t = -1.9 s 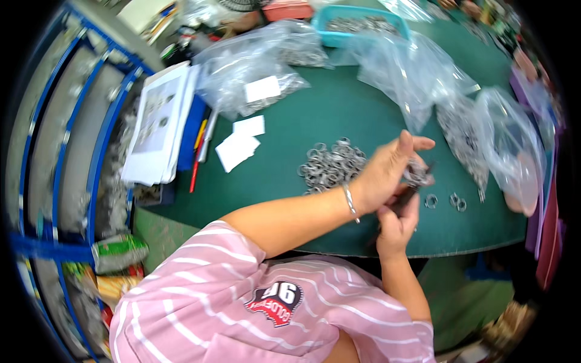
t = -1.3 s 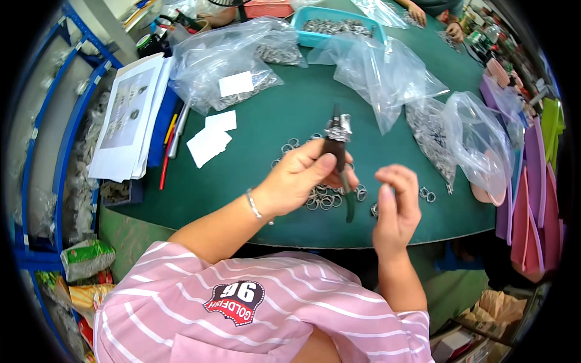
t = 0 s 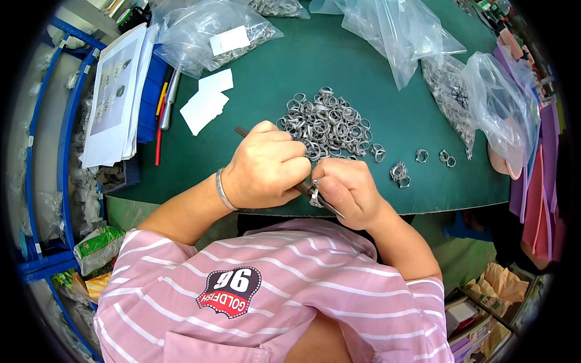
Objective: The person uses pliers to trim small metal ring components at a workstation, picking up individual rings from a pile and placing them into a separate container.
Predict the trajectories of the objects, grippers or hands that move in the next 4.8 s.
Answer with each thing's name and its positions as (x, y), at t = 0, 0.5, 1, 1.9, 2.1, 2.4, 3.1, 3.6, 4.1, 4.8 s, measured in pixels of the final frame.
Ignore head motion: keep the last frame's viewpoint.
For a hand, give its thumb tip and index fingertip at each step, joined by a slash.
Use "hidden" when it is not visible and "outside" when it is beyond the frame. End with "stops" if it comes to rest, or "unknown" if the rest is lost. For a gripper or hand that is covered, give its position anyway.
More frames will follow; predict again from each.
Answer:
pointed snap-ring pliers: (304, 188) (303, 187) (275, 150) (203, 125) (202, 124) (201, 121) (240, 119) (261, 123) (282, 118) (279, 89)
green-handled cutting pliers: hidden hidden hidden hidden outside outside (341, 78) (339, 80) (359, 61) (372, 69)
flower-topped metal ring: (315, 193) (318, 189) (281, 141) (209, 113) (207, 113) (206, 110) (247, 107) (273, 110) (295, 104) (285, 66)
square-framed metal ring: hidden (324, 183) (280, 149) (216, 101) (212, 101) (212, 98) (261, 99) (288, 102) (311, 99) (301, 67)
left hand: (297, 176)/(288, 175) (296, 178)/(289, 179) (274, 166)/(255, 146) (214, 137)/(191, 129) (211, 137)/(189, 129) (210, 135)/(188, 128) (248, 145)/(233, 125) (262, 149)/(249, 126) (281, 152)/(269, 123) (289, 141)/(280, 117)
right hand: (314, 184)/(319, 190) (327, 159)/(312, 186) (261, 101)/(273, 152) outside outside outside (372, 110)/(378, 102) (375, 125)/(373, 84) (372, 98)/(394, 69) (387, 111)/(374, 93)

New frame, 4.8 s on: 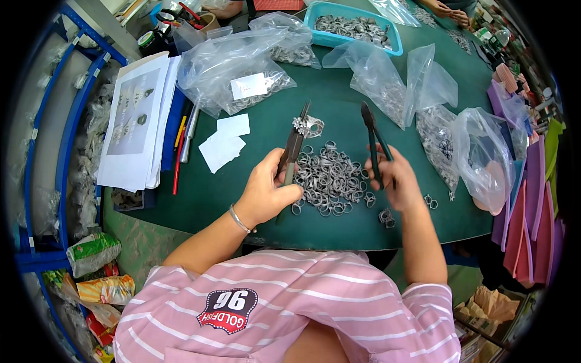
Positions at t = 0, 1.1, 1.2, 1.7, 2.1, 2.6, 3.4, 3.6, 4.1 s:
pointed snap-ring pliers: (293, 145) (301, 154) (299, 153) (297, 156) (296, 159) (289, 146) (290, 152) (293, 154) (297, 166)
green-handled cutting pliers: (371, 127) (335, 165) (334, 165) (335, 166) (333, 168) (336, 163) (333, 154) (331, 154) (346, 161)
flower-topped metal ring: (300, 125) (313, 139) (310, 139) (311, 143) (309, 147) (291, 120) (297, 128) (300, 131) (311, 148)
square-framed metal ring: (313, 127) (326, 139) (324, 138) (323, 142) (322, 144) (304, 121) (310, 129) (312, 132) (326, 148)
left hand: (299, 190)/(293, 169) (295, 187)/(287, 167) (294, 187)/(285, 166) (286, 185)/(280, 164) (288, 193)/(282, 169) (299, 194)/(291, 175) (302, 197)/(293, 182) (298, 198)/(289, 185) (284, 214)/(283, 197)
right hand: (380, 166)/(371, 148) (351, 206)/(343, 164) (350, 206)/(342, 164) (353, 206)/(342, 169) (347, 212)/(333, 177) (356, 202)/(345, 158) (363, 187)/(352, 146) (370, 176)/(353, 142) (391, 169)/(364, 147)

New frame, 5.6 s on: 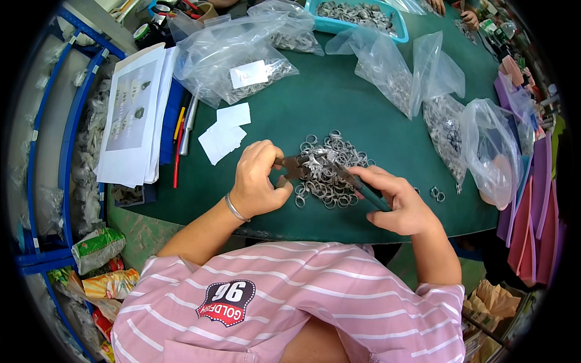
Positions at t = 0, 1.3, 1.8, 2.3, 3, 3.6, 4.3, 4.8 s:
pointed snap-ring pliers: (294, 167) (305, 164) (286, 142) (307, 143) (311, 166) (267, 144) stops
green-handled cutting pliers: (347, 176) (345, 177) (386, 144) (411, 150) (409, 142) stops
flower-topped metal ring: (311, 164) (320, 158) (306, 127) (318, 123) (374, 115) (433, 153) (473, 187) (442, 196)
square-framed metal ring: (324, 157) (332, 155) (371, 123) (357, 84) hidden hidden hidden hidden
left hand: (278, 174)/(277, 164) (303, 174)/(298, 162) (282, 161)/(277, 149) (303, 183)/(310, 167) (295, 191)/(300, 163) (260, 163)/(255, 144) (352, 93)/(368, 84) (387, 160)/(392, 153)
right hand: (376, 215)/(349, 171) (346, 233)/(323, 190) (393, 203)/(370, 159) (420, 181)/(422, 148) (363, 123)/(358, 110) (364, 85)/(368, 81) (462, 188)/(469, 179) (439, 199)/(444, 194)

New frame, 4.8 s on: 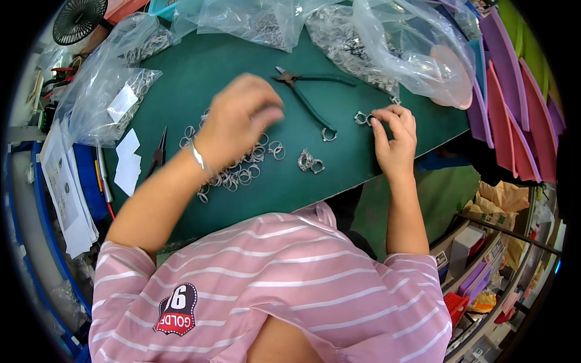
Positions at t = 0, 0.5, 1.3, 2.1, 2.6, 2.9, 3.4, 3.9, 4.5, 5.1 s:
green-handled cutting pliers: (290, 79) (290, 79) (290, 79) (290, 79) (290, 79) (293, 80) (307, 73) (334, 58) (208, 165) (214, 156)
tangled cluster of metal rings: (310, 162) (307, 171) (281, 180) (227, 174) (197, 172) (182, 166) (178, 160) (160, 147) (176, 156) (186, 163)
left hand: (274, 112)/(273, 102) (305, 186)/(304, 151) (279, 189)/(282, 165) (227, 189)/(226, 189) (200, 188)/(196, 187) (175, 177)/(177, 179) (162, 164)/(170, 161) (151, 164)/(159, 156) (175, 174)/(167, 157) (160, 158)/(178, 153)
right hand: (373, 124)/(376, 117) (317, 177)/(318, 160) (292, 187)/(297, 178) (235, 180)/(229, 173) (214, 175)/(200, 162) (309, 116)/(320, 67) (333, 96)/(331, 62) (331, 76)/(337, 56) (257, 181)/(220, 149) (268, 166)/(224, 132)

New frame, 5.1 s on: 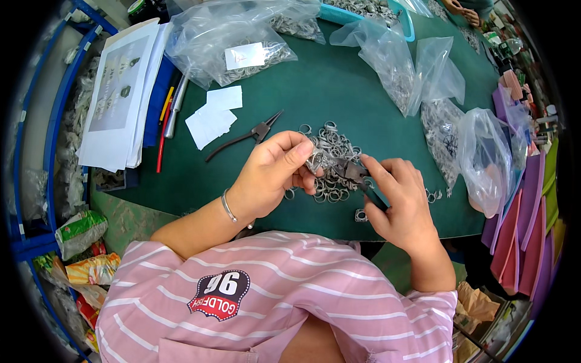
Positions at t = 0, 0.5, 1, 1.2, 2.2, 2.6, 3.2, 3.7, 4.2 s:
green-handled cutting pliers: (354, 172) (352, 194) (351, 201) (350, 204) (342, 191) (340, 191) (319, 188) (313, 181) (358, 180)
tangled cluster of metal rings: (319, 161) (329, 189) (323, 193) (322, 198) (314, 176) (318, 182) (304, 181) (294, 169) (296, 148)
left hand: (304, 143)/(313, 147) (324, 183)/(321, 184) (325, 179)/(322, 188) (328, 182)/(322, 186) (314, 144)/(338, 161) (317, 152)/(337, 172) (293, 136)/(315, 177) (283, 129)/(306, 170) (279, 119)/(304, 154)
right hand: (376, 200)/(368, 159) (378, 212)/(364, 180) (378, 218)/(361, 192) (378, 220)/(361, 194) (357, 222)/(342, 186) (350, 218)/(336, 185) (329, 221)/(316, 189) (319, 224)/(302, 188) (360, 197)/(351, 166)

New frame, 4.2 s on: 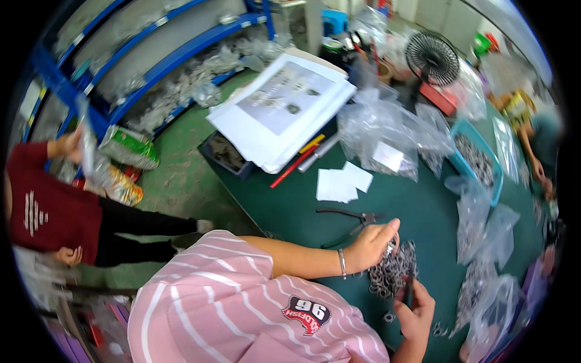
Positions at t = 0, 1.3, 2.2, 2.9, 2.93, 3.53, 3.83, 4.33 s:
green-handled cutting pliers: (409, 289) (444, 274) stops
tangled cluster of metal rings: (391, 246) hidden (389, 276) (391, 278) (391, 278) (392, 282) (393, 283) (398, 275)
left hand: (395, 221)/(392, 252) (394, 277)/(386, 269) (386, 283)/(379, 275) (382, 280)/(379, 284) (382, 280)/(380, 283) (380, 293)/(383, 284) (381, 294)/(382, 287) (391, 284)/(383, 284)
right hand: (401, 302)/(408, 278) (383, 286)/(380, 280) (386, 284)/(393, 283) (387, 286)/(398, 281) (387, 285)/(399, 280) (393, 285)/(395, 282) (402, 287)/(399, 284) (399, 280)/(401, 270)

